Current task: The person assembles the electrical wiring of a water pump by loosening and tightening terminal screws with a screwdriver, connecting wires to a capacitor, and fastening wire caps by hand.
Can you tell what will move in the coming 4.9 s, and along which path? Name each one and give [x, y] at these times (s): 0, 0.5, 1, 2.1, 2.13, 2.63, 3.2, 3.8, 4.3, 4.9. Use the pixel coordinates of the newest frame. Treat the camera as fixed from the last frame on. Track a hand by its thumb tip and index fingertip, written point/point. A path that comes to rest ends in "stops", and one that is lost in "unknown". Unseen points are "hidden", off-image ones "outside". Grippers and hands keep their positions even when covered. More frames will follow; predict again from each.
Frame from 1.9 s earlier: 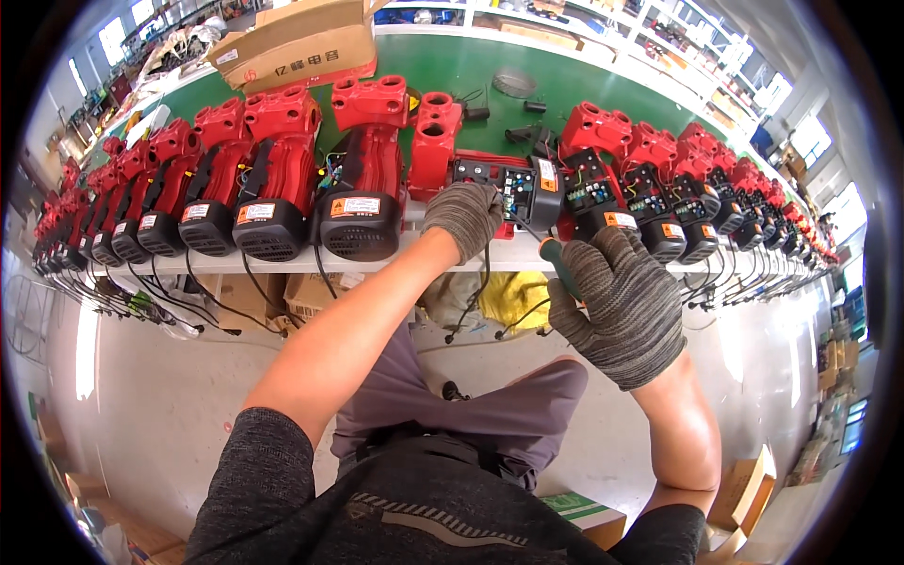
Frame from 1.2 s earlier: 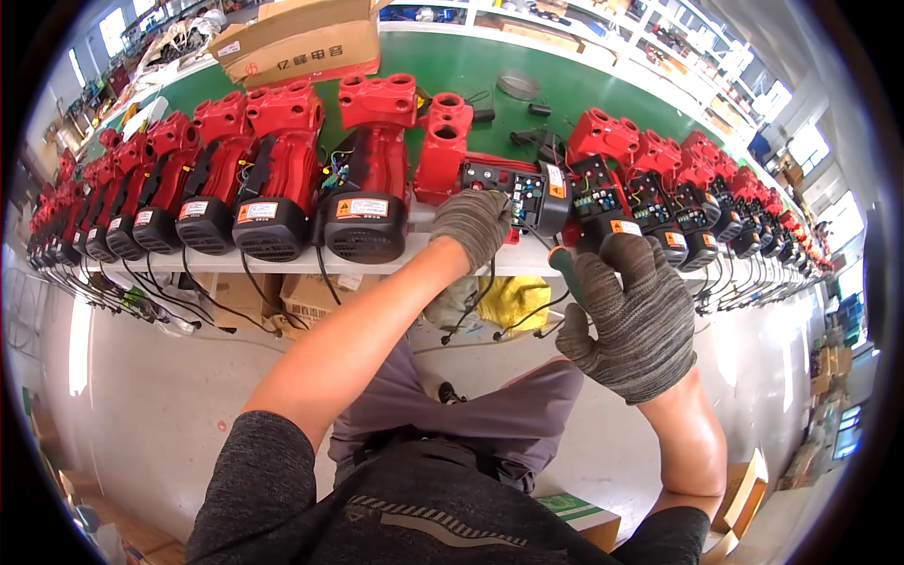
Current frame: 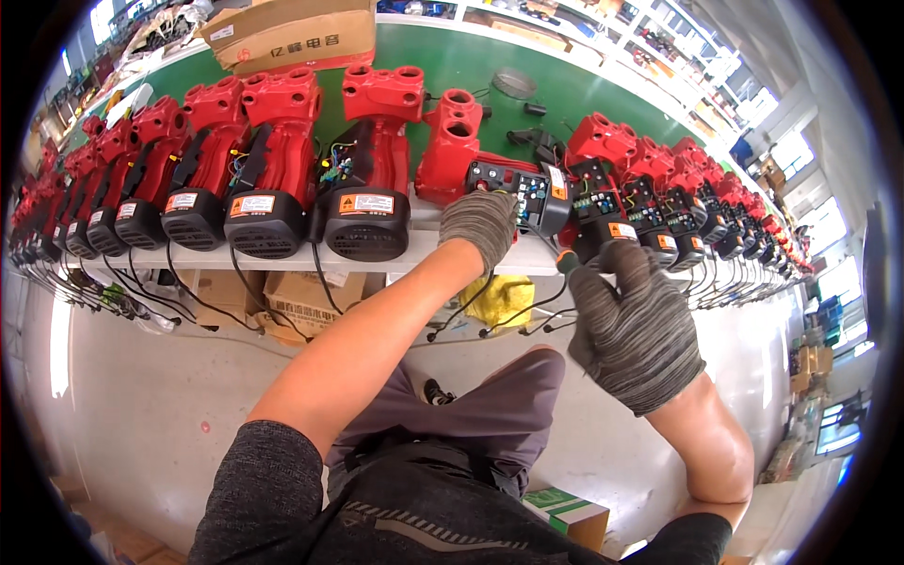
screwdriver with green and orange handle: [565, 260] [563, 258] [579, 260] [567, 251] [566, 251] [557, 249] [561, 249] [571, 270] [563, 265] [594, 330]
right hand: [585, 299]/[586, 264] [586, 299]/[585, 274] [601, 286]/[597, 267] [587, 287]/[579, 264] [592, 291]/[581, 267] [591, 293]/[581, 265] [576, 283]/[579, 282] [573, 282]/[568, 264] [565, 270]/[554, 264] [602, 351]/[600, 320]

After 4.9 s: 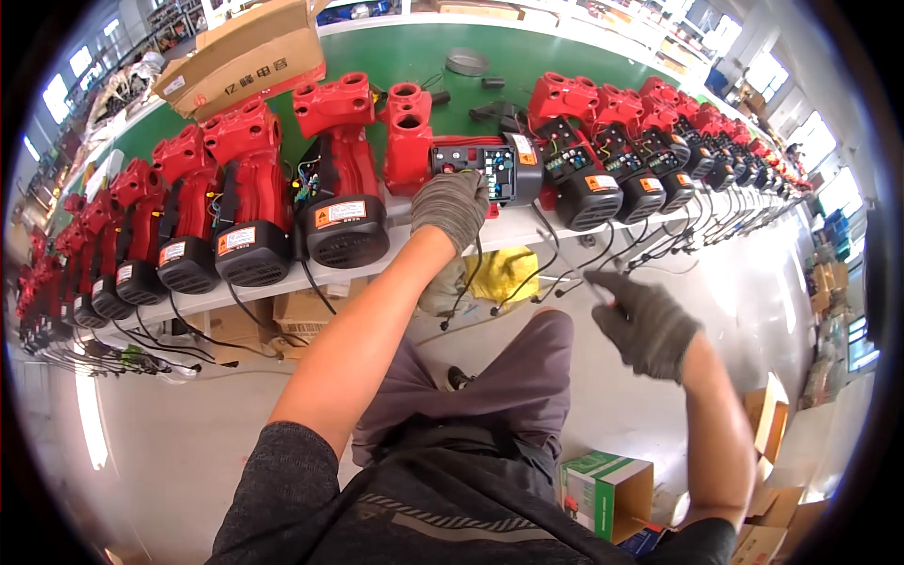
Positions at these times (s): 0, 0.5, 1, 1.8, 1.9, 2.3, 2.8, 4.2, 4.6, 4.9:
screwdriver with green and orange handle: [593, 290] [561, 347] [545, 334] [507, 244] [514, 244] [517, 232] [516, 217] [502, 210] [531, 194] [488, 245]
left hand: [484, 189]/[476, 187] [473, 196]/[472, 185] [450, 226]/[449, 210] [438, 223]/[435, 202] [445, 221]/[446, 201] [459, 196]/[470, 182] [470, 196]/[474, 188] [464, 201]/[472, 190] [473, 210]/[477, 199] [470, 210]/[477, 201]
right hand: [604, 310]/[598, 279] [570, 362]/[561, 335] [543, 350]/[536, 330] [487, 231]/[487, 219] [494, 229]/[495, 219] [490, 222]/[483, 219] [498, 218]/[498, 209] [480, 206]/[491, 196] [497, 196]/[501, 205] [490, 234]/[470, 216]

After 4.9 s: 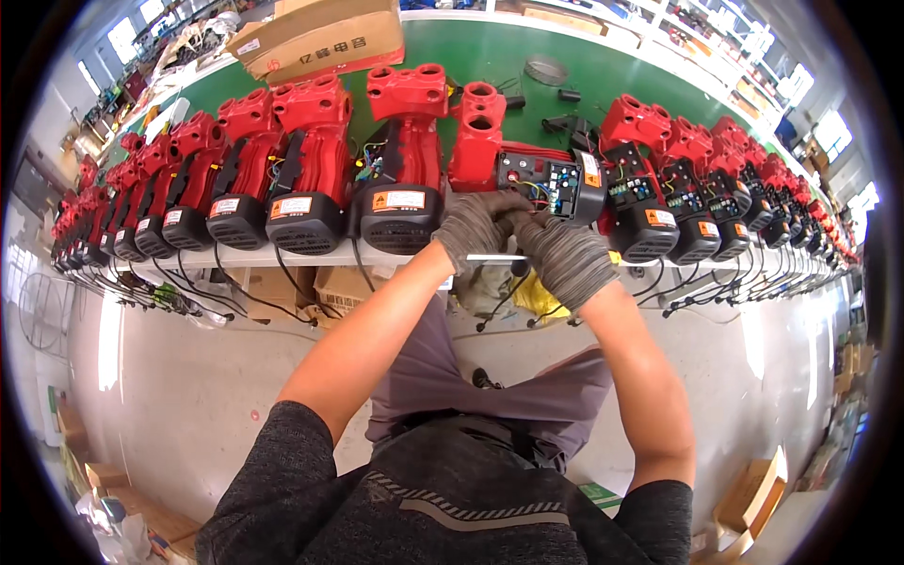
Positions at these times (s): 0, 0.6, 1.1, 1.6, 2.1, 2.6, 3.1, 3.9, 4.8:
screwdriver with green and orange handle: [534, 257] [550, 233] [555, 225] [565, 234] [550, 243] [555, 255] [545, 248] stops
right hand: [538, 247]/[521, 226] [567, 226]/[551, 220] [563, 225]/[544, 207] [539, 216]/[539, 227] [543, 231]/[543, 208] [538, 220]/[532, 242] [542, 243]/[538, 220] [544, 239]/[538, 222] [550, 235]/[536, 219]

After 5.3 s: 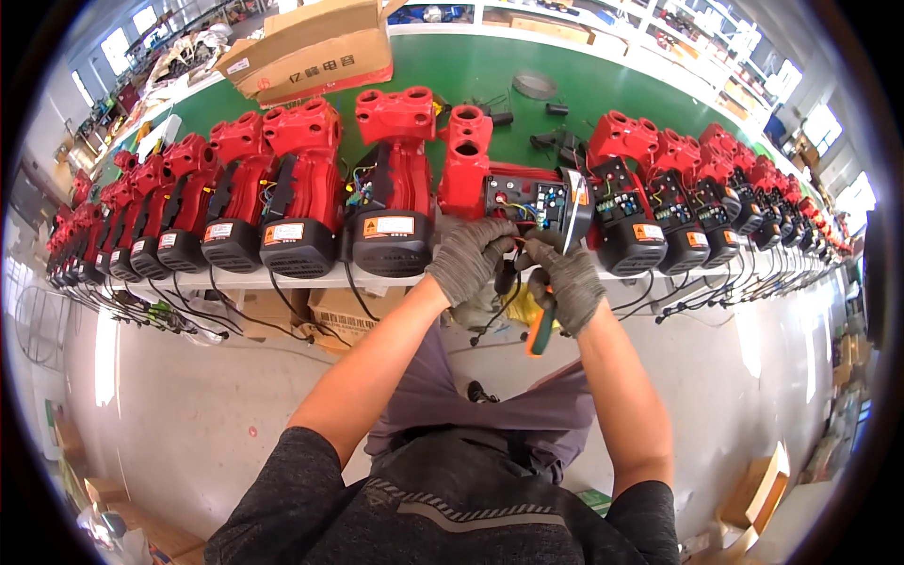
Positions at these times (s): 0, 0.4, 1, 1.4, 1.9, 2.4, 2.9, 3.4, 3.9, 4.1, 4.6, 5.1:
screwdriver with green and orange handle: [561, 266] [627, 148] [527, 158] stops
small yellow wire cap: hidden hidden hidden hidden hidden [532, 76] [563, 248] [533, 246] [523, 244] stops
left hand: [508, 242]/[516, 230] [510, 245]/[514, 233] [517, 279]/[533, 255] [526, 287]/[539, 262] [537, 297]/[547, 270] [525, 270]/[526, 247] [514, 248]/[516, 238] stops
right hand: [537, 242]/[535, 242] [623, 127]/[602, 131] [499, 150]/[492, 151] [438, 127]/[426, 120] [439, 116]/[432, 112] [533, 79]/[525, 86] [563, 254]/[562, 246] [536, 255]/[538, 243] [530, 244]/[532, 239] [528, 240]/[528, 254] [525, 246]/[528, 245] [527, 249]/[529, 238]

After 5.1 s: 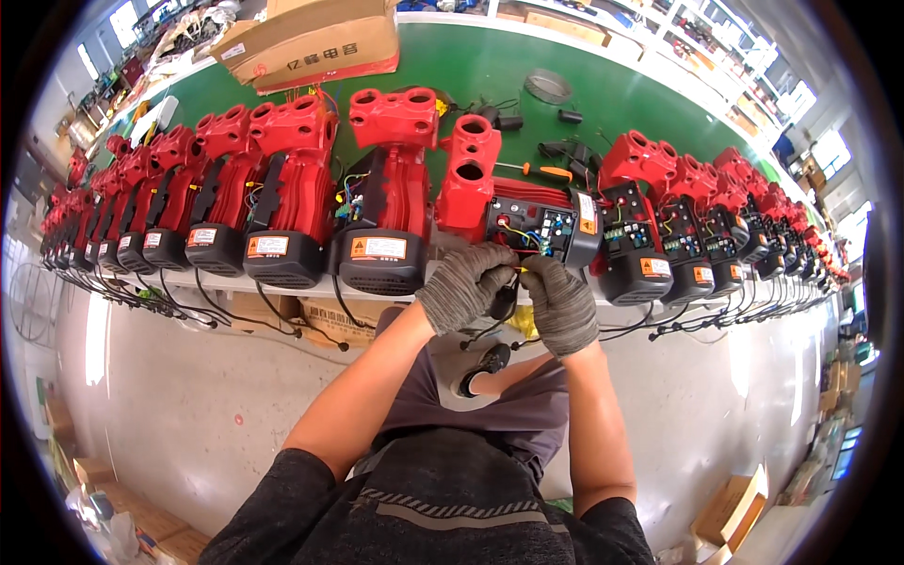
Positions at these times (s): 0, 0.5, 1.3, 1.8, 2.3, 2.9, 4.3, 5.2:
left hand: [511, 271]/[515, 258] [511, 273]/[514, 259] [523, 277]/[525, 263] [519, 270]/[520, 256] [525, 269]/[527, 260] [547, 250]/[545, 224] [488, 312]/[480, 270] [232, 482]/[227, 479]
right hand: [526, 276]/[530, 264] [523, 272]/[523, 273] [538, 274]/[538, 273] [530, 257]/[524, 269] [540, 249]/[531, 271] [570, 194]/[557, 204] [598, 201]/[590, 163] [266, 343]/[284, 343]

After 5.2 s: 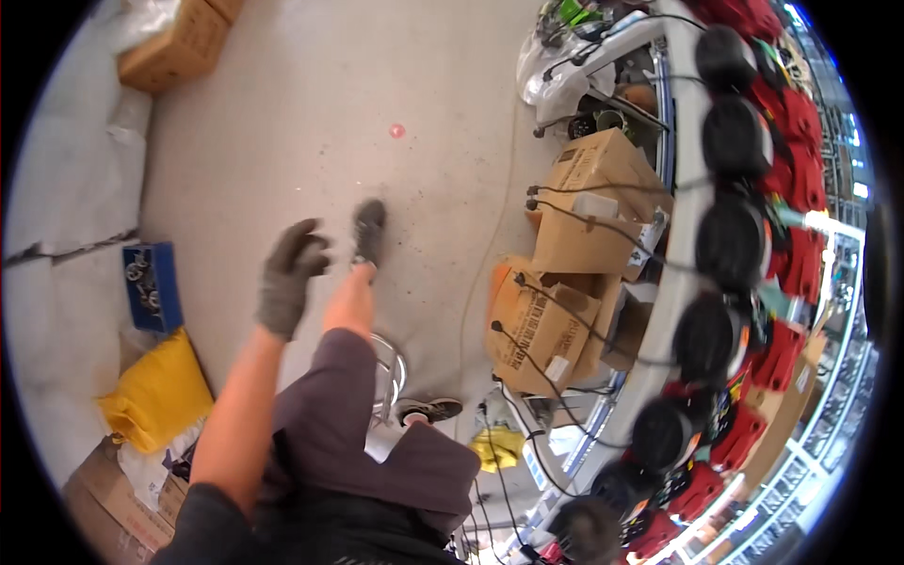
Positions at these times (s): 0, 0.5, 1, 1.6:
left hand: [315, 254]/[313, 228] [218, 345]/[218, 340] [147, 194]/[150, 187] outside
right hand: [571, 511]/[564, 506] [509, 427]/[504, 447] [387, 228]/[385, 259] outside

